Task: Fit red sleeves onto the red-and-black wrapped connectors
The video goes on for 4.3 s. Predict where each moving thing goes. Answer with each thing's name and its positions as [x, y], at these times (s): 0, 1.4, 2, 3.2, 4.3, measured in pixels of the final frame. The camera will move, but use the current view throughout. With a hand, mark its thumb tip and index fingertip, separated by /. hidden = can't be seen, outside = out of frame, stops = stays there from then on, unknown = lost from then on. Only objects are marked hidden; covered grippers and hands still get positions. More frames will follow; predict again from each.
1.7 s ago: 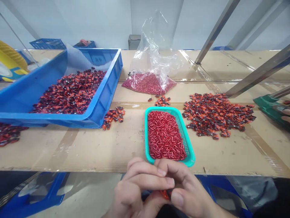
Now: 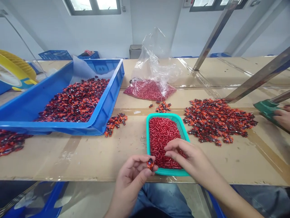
left hand: [149, 166]/[149, 162] outside/[185, 206] [119, 129]/[123, 130] [151, 171]/[137, 175] [173, 212]/[186, 200]
right hand: [167, 150]/[166, 152] outside/[170, 199] unknown

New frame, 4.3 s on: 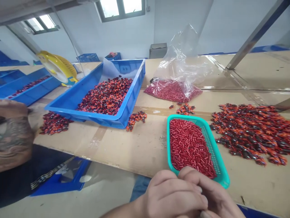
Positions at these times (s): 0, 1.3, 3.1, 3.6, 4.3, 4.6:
red-and-black connector: hidden [157, 149] [206, 196] hidden hidden hidden
red-and-black connector: hidden hidden hidden hidden [158, 142] [171, 161]
left hand: [199, 215]/[218, 207] [159, 151]/[154, 149] [185, 184]/[188, 183] [148, 125]/[148, 121] [161, 143]/[156, 143] [175, 163]/[161, 161]
right hand: [201, 212]/[187, 198] [193, 146]/[185, 144] [209, 196]/[191, 177] [222, 143]/[217, 137] [201, 149]/[192, 144] [192, 167]/[190, 165]

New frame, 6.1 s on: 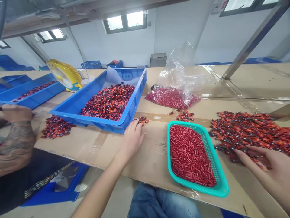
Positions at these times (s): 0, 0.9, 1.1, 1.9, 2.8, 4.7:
small bunch of red-and-black connectors: [142, 121] [147, 130] [148, 132] stops
red-and-black connector: hidden hidden hidden [136, 137] [175, 173] hidden
left hand: [144, 132]/[143, 125] [151, 138]/[145, 126] [155, 144]/[150, 129] [137, 140]/[136, 136] [168, 176]/[167, 172] [143, 144]/[144, 140]
right hand: [237, 153]/[244, 155] [214, 159]/[213, 148] [201, 157]/[199, 148] [187, 151]/[186, 152] [190, 181]/[189, 182] unknown

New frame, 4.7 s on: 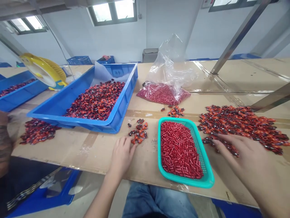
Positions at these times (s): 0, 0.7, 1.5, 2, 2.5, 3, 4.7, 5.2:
red-and-black connector: hidden [145, 155] [169, 179] hidden hidden hidden hidden hidden
left hand: [135, 143]/[135, 139] [146, 157]/[139, 157] [159, 173]/[158, 199] [171, 188]/[179, 195] unknown

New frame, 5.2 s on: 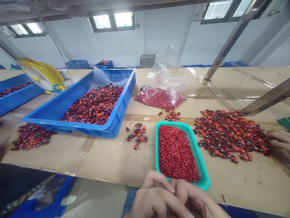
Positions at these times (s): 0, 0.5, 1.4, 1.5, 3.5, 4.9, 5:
red-and-black connector: hidden hidden hidden hidden hidden [162, 180] [166, 192]
left hand: outside [140, 144]/[138, 144] [154, 170]/[148, 165] [155, 172]/[148, 169] [137, 142]/[141, 144] [169, 186]/[153, 178] [174, 196]/[152, 192]

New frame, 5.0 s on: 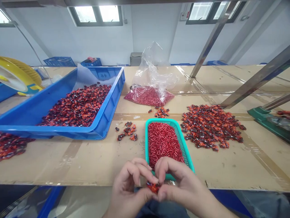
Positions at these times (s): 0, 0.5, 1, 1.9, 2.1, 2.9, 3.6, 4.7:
red-and-black connector: [153, 188] [166, 202] hidden hidden hidden hidden hidden hidden
red-and-black connector: hidden hidden hidden [142, 159] [149, 168] [153, 178] [166, 209] hidden
small red sleeve: hidden hidden hidden hidden [161, 167] [161, 180] hidden hidden
left hand: [159, 191]/[139, 190] [173, 209]/[150, 205] [135, 139]/[140, 141] [144, 162]/[133, 162] [152, 171]/[140, 174] [157, 183]/[141, 187] [169, 207]/[155, 217] [138, 148]/[140, 146]
right hand: [152, 195]/[158, 185] outside/[160, 200] [197, 134]/[200, 129] [169, 148]/[165, 146] [166, 165]/[163, 166] [163, 186]/[165, 184] outside/[162, 199] [168, 153]/[165, 151]

